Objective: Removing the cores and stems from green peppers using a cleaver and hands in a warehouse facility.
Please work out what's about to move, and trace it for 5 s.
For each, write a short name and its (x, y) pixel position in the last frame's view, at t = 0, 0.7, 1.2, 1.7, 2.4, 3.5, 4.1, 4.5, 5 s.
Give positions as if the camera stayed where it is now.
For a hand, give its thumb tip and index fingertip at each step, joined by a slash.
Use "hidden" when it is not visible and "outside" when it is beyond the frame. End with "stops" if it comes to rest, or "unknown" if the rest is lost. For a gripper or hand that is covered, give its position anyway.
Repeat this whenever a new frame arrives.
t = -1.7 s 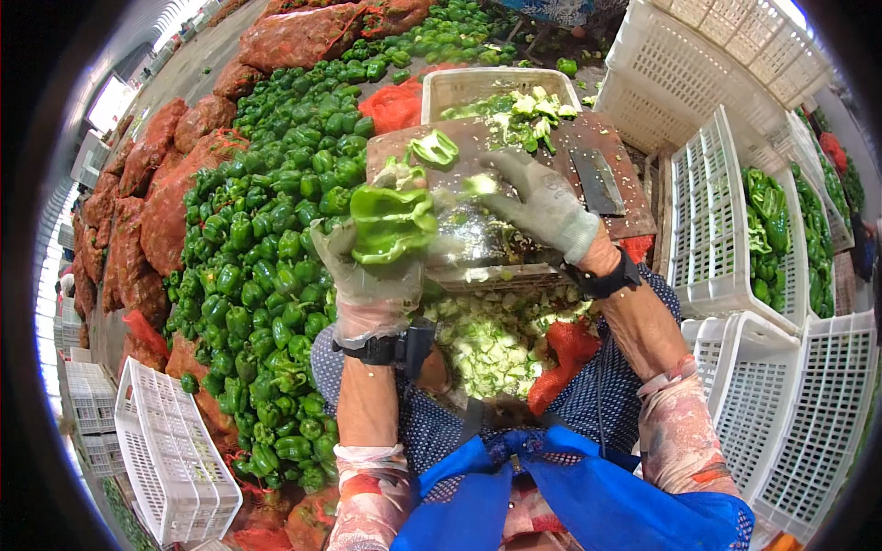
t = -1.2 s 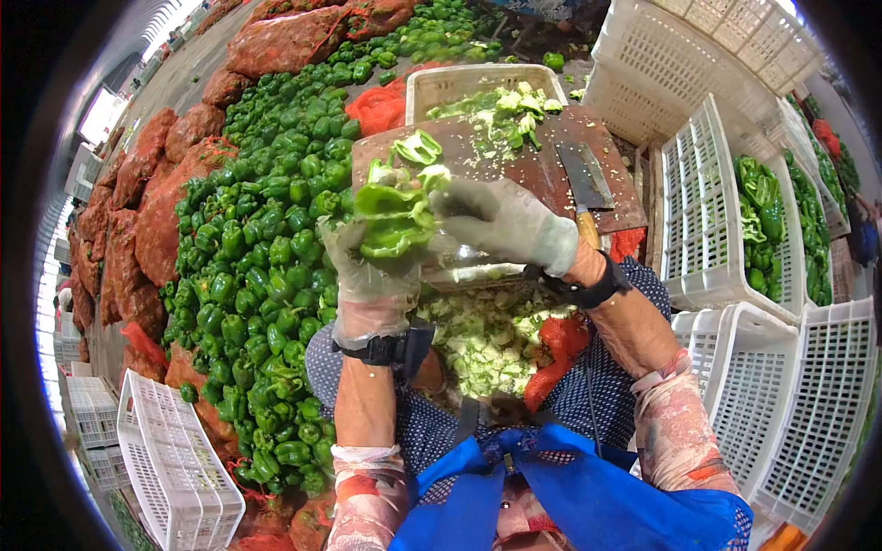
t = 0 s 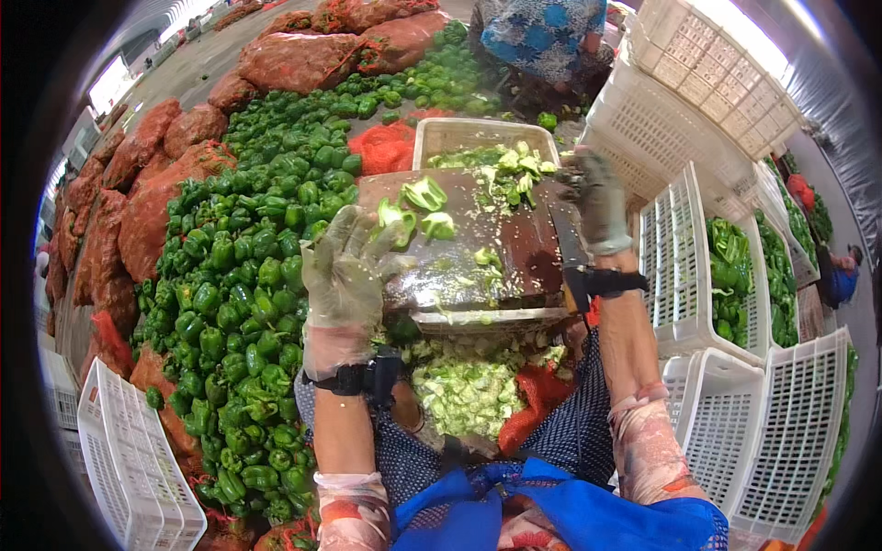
green pepper half: (395, 223) (418, 240) (422, 250) (426, 261) (439, 266) (735, 187) hidden hidden hidden
green pepper half: (425, 194) (425, 194) (425, 194) (425, 194) (425, 194) (425, 194) (388, 229) (406, 225) (397, 246)
left hand: (313, 231)/(358, 207) (373, 237)/(396, 209) (450, 249)/(445, 210) (419, 239)/(411, 216) (444, 252)/(444, 235) (420, 222)/(433, 204) (288, 236)/(328, 210) (314, 228)/(339, 208) (391, 234)/(389, 202)
right hand: (580, 152)/(576, 146) (451, 180)/(449, 144) (444, 246)/(434, 242) (429, 259)/(420, 244) (446, 270)/(448, 245) (730, 197)/(712, 183) (410, 226)/(410, 207) (426, 217)/(422, 195) (449, 236)/(447, 216)

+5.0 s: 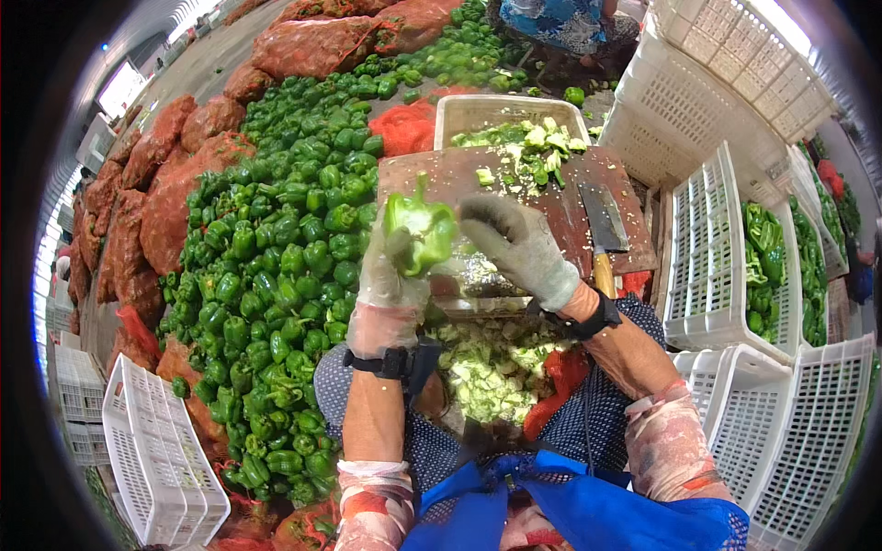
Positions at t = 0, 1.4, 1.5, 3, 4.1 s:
cleaver with wooden handle: (604, 230) (604, 230) (604, 230) (604, 230) (507, 281)
green pepper half: (419, 231) (458, 227) (458, 225) hidden hidden
left hand: (405, 224)/(403, 190) (440, 231)/(442, 211) (444, 236)/(439, 211) (356, 234)/(361, 215) (335, 253)/(339, 226)
right hand: (466, 225)/(464, 202) (487, 239)/(489, 215) (488, 234)/(497, 201) (634, 213)/(642, 195) (557, 280)/(540, 263)

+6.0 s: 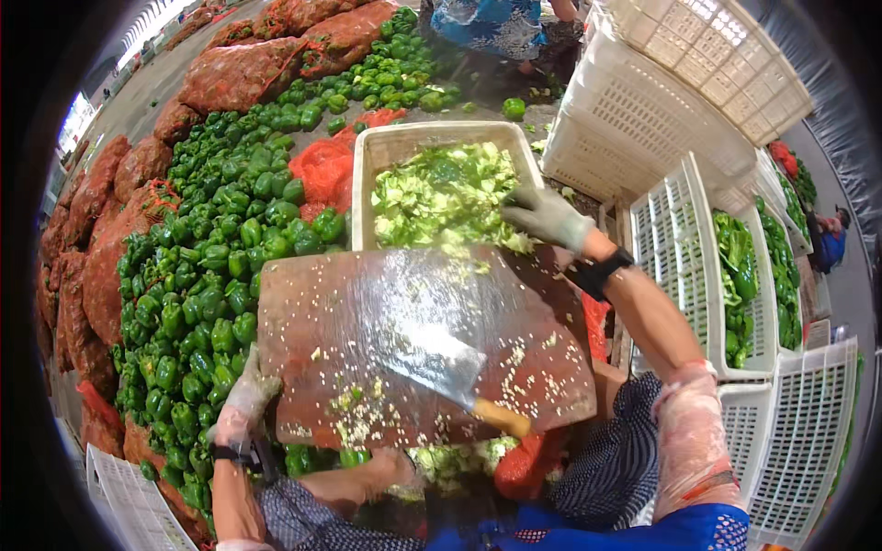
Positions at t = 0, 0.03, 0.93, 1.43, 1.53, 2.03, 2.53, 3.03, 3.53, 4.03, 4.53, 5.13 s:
brown cutting board: (425, 344) (432, 342) (434, 347) (459, 330) (468, 312) (452, 281) stops
green pepper half: hidden hidden (526, 208) (565, 206) (551, 206) (406, 372) (396, 314) (432, 319) (450, 329) (442, 360) (404, 321) (348, 434)
left hand: (294, 372)/(277, 333) (291, 376)/(275, 336) (296, 362)/(280, 327) (316, 353)/(315, 320) (328, 325)/(327, 298) (315, 321)/(425, 300) (357, 291)/(364, 249) (434, 329)/(412, 267) (441, 311)/(435, 261) (415, 327)/(452, 298) (331, 318)/(371, 298) (311, 484)/(319, 426)
right hand: (520, 217)/(524, 213) (499, 202)/(503, 196) (514, 187)/(521, 167) (576, 176)/(554, 180) (564, 173)/(536, 177) (459, 402)/(411, 325) (438, 323)/(435, 271) (451, 348)/(437, 292) (451, 356)/(441, 308) (428, 387)/(405, 365) (419, 373)/(419, 332) (402, 477)/(369, 467)

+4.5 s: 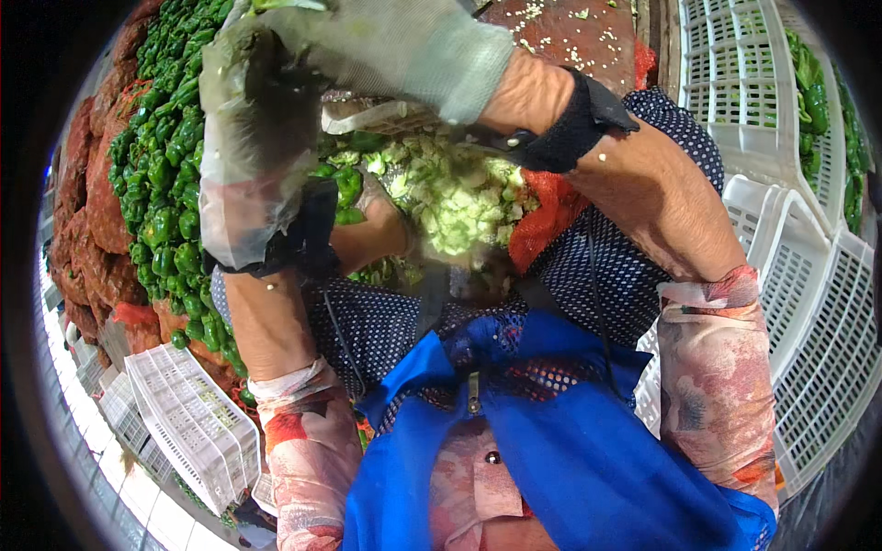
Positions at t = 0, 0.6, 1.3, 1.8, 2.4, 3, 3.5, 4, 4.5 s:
green pepper half: (283, 6) (182, 138) (219, 75) (271, 116) (264, 178) (305, 156) (268, 160) (236, 159) (331, 54)
left hand: (205, 44)/(263, 13) (158, 229)/(187, 160) (214, 137)/(240, 45) (251, 122)/(263, 36) (196, 178)/(255, 97) (245, 109)/(263, 38) (176, 149)/(238, 34) (139, 167)/(202, 54) (337, 99)/(281, 46)
right hand: (283, 39)/(288, 1) (247, 180)/(199, 172) (201, 113)/(255, 67) (302, 113)/(223, 93) (303, 199)/(273, 151) (291, 172)/(288, 173) (317, 151)/(281, 112) (379, 121)/(336, 67) (371, 110)/(324, 61)

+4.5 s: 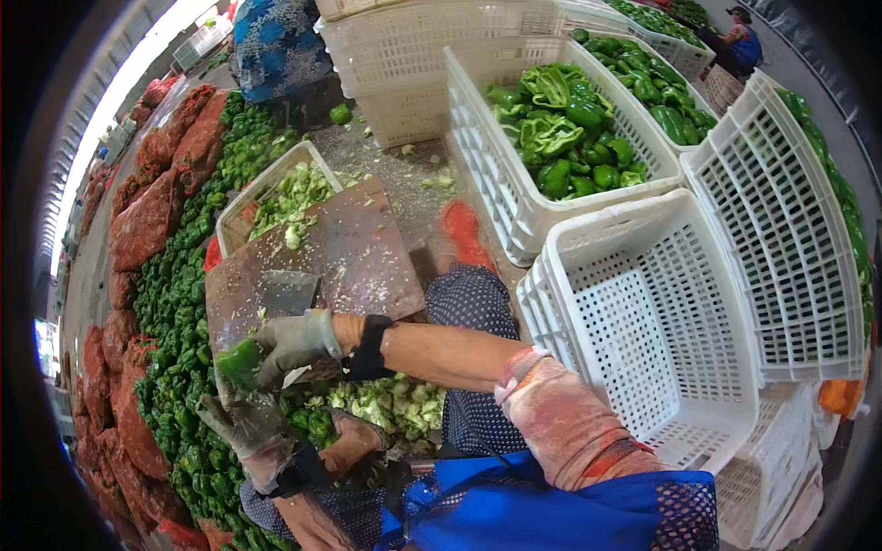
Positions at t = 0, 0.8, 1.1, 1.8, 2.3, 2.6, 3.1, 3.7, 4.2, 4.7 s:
cleaver with wooden handle: (289, 293) (289, 293) (297, 299) (297, 294) (300, 296) (311, 285) (277, 272) (296, 275) stops
green pepper half: hidden (264, 385) (264, 385) (264, 385) (269, 384) (272, 384) (158, 437) (228, 379) (235, 389) (237, 394)
left hand: (260, 377)/(228, 353) (237, 508)/(237, 501) (266, 409)/(264, 407) (268, 378)/(268, 382) (260, 368)/(263, 366) (279, 377)/(284, 384) (158, 446)/(153, 436) (187, 381)/(203, 353) (227, 384)/(235, 351) (221, 394)/(226, 353)
right hand: (257, 384)/(242, 364) (328, 244)/(330, 238) (335, 306)/(330, 287) (325, 311)/(320, 297) (321, 319)/(316, 303) (330, 316)/(323, 292) (283, 307)/(272, 286) (249, 354)/(236, 330) (261, 378)/(257, 366) (251, 396)/(245, 370)

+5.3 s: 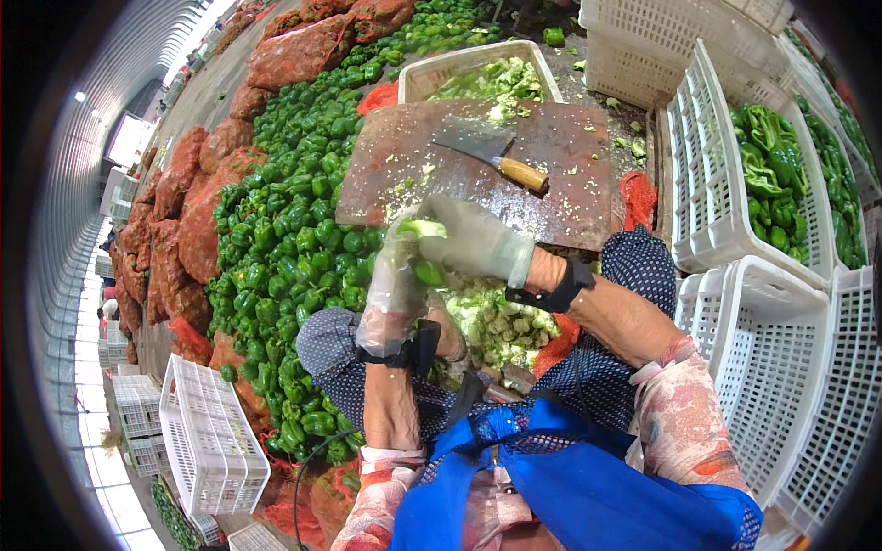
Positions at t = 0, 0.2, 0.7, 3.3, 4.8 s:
green pepper half: (425, 248) (385, 257) (401, 258) hidden hidden
pale pepper core: (425, 229) (442, 186) (437, 158) stops
left hand: (401, 219)/(424, 208) (341, 230)/(383, 200) (367, 232)/(406, 196) (242, 360)/(258, 337) (327, 272)/(317, 265)
right hand: (428, 243)/(429, 215) (453, 189)/(455, 165) (418, 258)/(419, 243) (435, 330)/(439, 326) (537, 332)/(544, 329)

